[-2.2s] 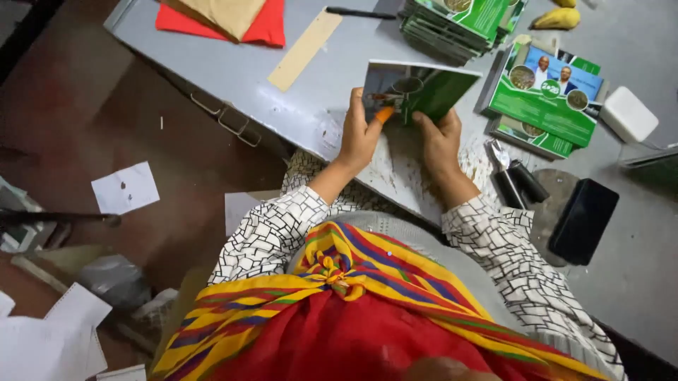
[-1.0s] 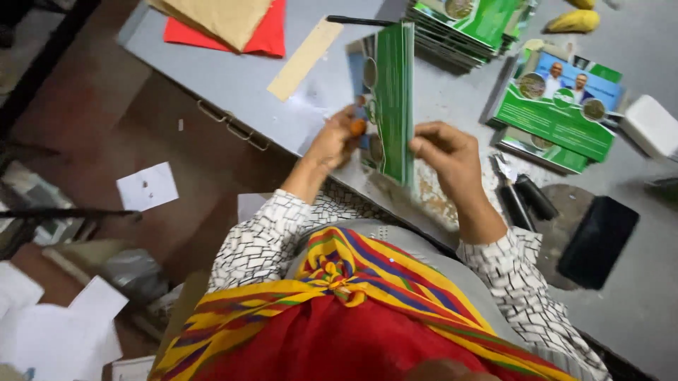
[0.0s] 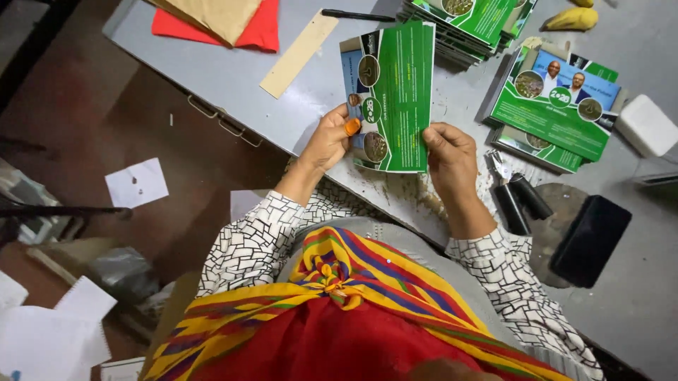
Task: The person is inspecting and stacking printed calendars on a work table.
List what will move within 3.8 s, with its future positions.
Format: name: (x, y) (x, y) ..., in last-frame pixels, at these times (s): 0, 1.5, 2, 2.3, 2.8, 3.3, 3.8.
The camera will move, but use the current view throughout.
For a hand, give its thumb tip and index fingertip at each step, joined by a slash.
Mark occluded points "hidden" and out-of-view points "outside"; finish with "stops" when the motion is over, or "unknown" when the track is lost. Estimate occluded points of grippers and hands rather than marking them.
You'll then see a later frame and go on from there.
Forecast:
right hand: (429, 128)/(423, 130) (426, 129)/(422, 137) (427, 128)/(424, 137) (427, 127)/(423, 137) (429, 131)/(428, 143) stops

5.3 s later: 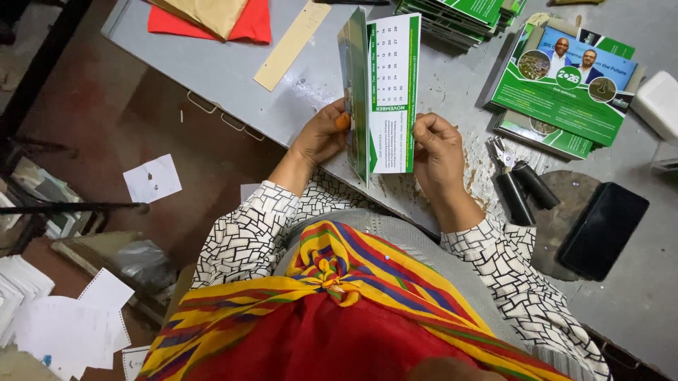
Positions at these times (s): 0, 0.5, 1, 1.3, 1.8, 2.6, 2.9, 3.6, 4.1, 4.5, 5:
green desk calendar: (378, 93) (378, 93) (409, 102) (405, 122) (404, 99) (585, 86) (577, 86) (575, 85) (576, 89) (563, 89) (563, 89)
green desk calendar: (466, 6) (466, 6) (466, 6) (466, 6) (466, 6) (466, 6) (466, 6) (466, 6) (466, 6) (466, 6) outside
left hand: (352, 115)/(364, 103) (351, 115)/(362, 104) (361, 115)/(363, 105) (381, 131)/(375, 120) (385, 123)/(381, 92) (510, 88)/(536, 66) (514, 83)/(539, 66) (510, 82)/(548, 65) (486, 75)/(546, 62) outside outside
right hand: (419, 121)/(418, 135) (421, 121)/(421, 136) (416, 117)/(439, 97) (403, 139)/(419, 125) (418, 127)/(433, 108) (614, 122)/(628, 112) (610, 117)/(619, 109) (608, 116)/(621, 110) (628, 139)/(640, 127) outside outside

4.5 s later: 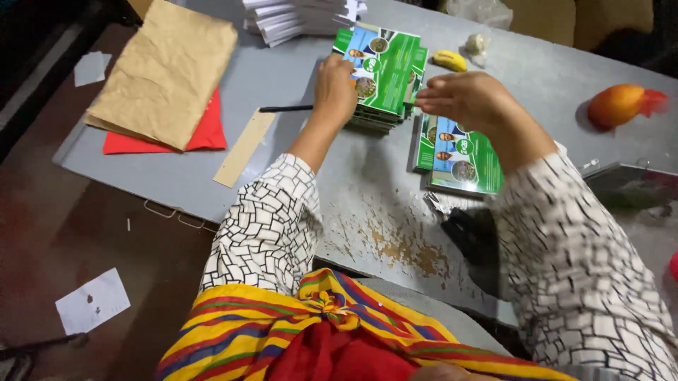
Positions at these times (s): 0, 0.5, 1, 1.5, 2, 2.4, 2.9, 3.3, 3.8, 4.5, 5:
green desk calendar: (379, 68) (375, 69) (371, 72) (336, 174) (338, 166) (329, 163) (334, 156) (331, 161) (330, 163) (327, 169) (325, 170)
left hand: (350, 80)/(352, 74) (337, 65)/(341, 65) (338, 97)/(331, 89) (322, 183)/(306, 174) (315, 181)/(304, 174) (304, 175)/(297, 172) (308, 187)/(304, 177) (313, 180)/(306, 170) (306, 180)/(309, 169) (301, 185)/(312, 172) (301, 184)/(312, 172)
right hand: (437, 86)/(430, 86) (414, 83)/(410, 76) (391, 101)/(417, 78) (337, 189)/(345, 175) (337, 184)/(347, 170) (354, 181)/(354, 177) (368, 176)/(363, 172) (372, 177)/(366, 175) (368, 181)/(360, 177) (359, 189)/(356, 191) (359, 189)/(356, 191)

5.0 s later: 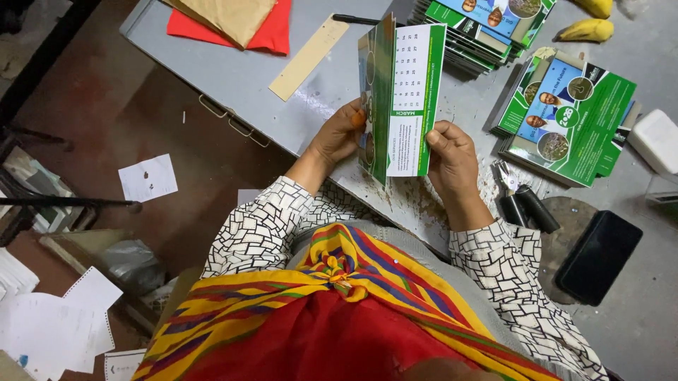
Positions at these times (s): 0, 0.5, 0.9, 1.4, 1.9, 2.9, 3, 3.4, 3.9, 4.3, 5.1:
green desk calendar: (399, 99) (400, 99) (400, 99) (400, 99) (399, 100) (400, 100) (401, 101) (398, 100) (400, 101) (418, 95) (421, 124)
left hand: (367, 110)/(382, 99) (370, 107)/(382, 97) (368, 109)/(381, 99) (373, 109)/(381, 97) (376, 105)/(375, 96) (371, 109)/(377, 101) (375, 106)/(378, 99) (371, 106)/(380, 98) (373, 107)/(378, 94) (384, 107)/(381, 91) (385, 137)/(386, 120)
right hand: (431, 132)/(425, 134) (432, 133)/(427, 136) (431, 131)/(425, 136) (433, 132)/(431, 141) (435, 132)/(434, 141) (438, 130)/(438, 143) (437, 129)/(436, 142) (438, 131)/(437, 145) (440, 132)/(442, 145) (439, 126)/(460, 113) (422, 146)/(438, 129)

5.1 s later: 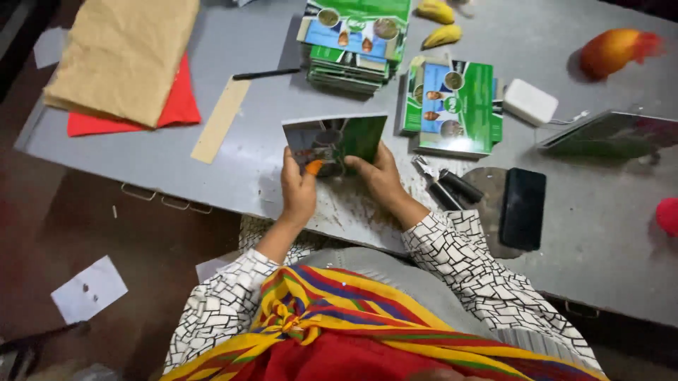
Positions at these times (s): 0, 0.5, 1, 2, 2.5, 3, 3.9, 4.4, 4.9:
green desk calendar: (335, 144) (382, 161) (475, 106) (458, 97) (456, 98) (453, 99) (446, 99) stops
green desk calendar: (355, 23) (355, 23) (355, 23) (355, 23) (355, 23) (355, 23) (355, 23) (355, 23) (337, 11)
left hand: (310, 165)/(305, 150) (361, 161)/(360, 148) (386, 88)/(400, 70) (390, 113)/(404, 72) (398, 114)/(406, 74) (402, 117)/(408, 73) (361, 91)/(382, 67) (328, 61)/(340, 49) (316, 73)/(334, 49)
right hand: (343, 162)/(352, 143) (433, 168)/(436, 147) (522, 125)/(530, 115) (499, 111)/(506, 103) (498, 113)/(504, 105) (505, 109)/(505, 104) (473, 82)/(470, 75) outside outside

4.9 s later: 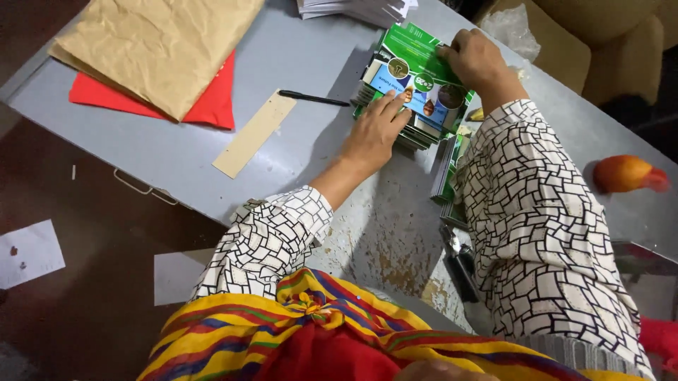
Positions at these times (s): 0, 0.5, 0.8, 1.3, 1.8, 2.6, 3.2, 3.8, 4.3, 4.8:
green desk calendar: (421, 77) (436, 78) (433, 130) (401, 225) (387, 203) (365, 192) (373, 209) (375, 216) stops
left hand: (380, 127)/(408, 112) (383, 123)/(407, 114) (396, 151)/(387, 131) (367, 238)/(365, 233) (349, 217)/(342, 204) (340, 208)/(337, 197) (339, 221)/(341, 202) (343, 226)/(342, 208) stops
right hand: (438, 46)/(454, 50) (469, 67)/(476, 52) (448, 174)/(475, 175) (385, 235)/(403, 222) (391, 225)/(394, 215) (405, 219)/(395, 213) (396, 236)/(387, 230) (400, 245)/(393, 245) (399, 244)/(393, 245) (400, 248)/(397, 252)

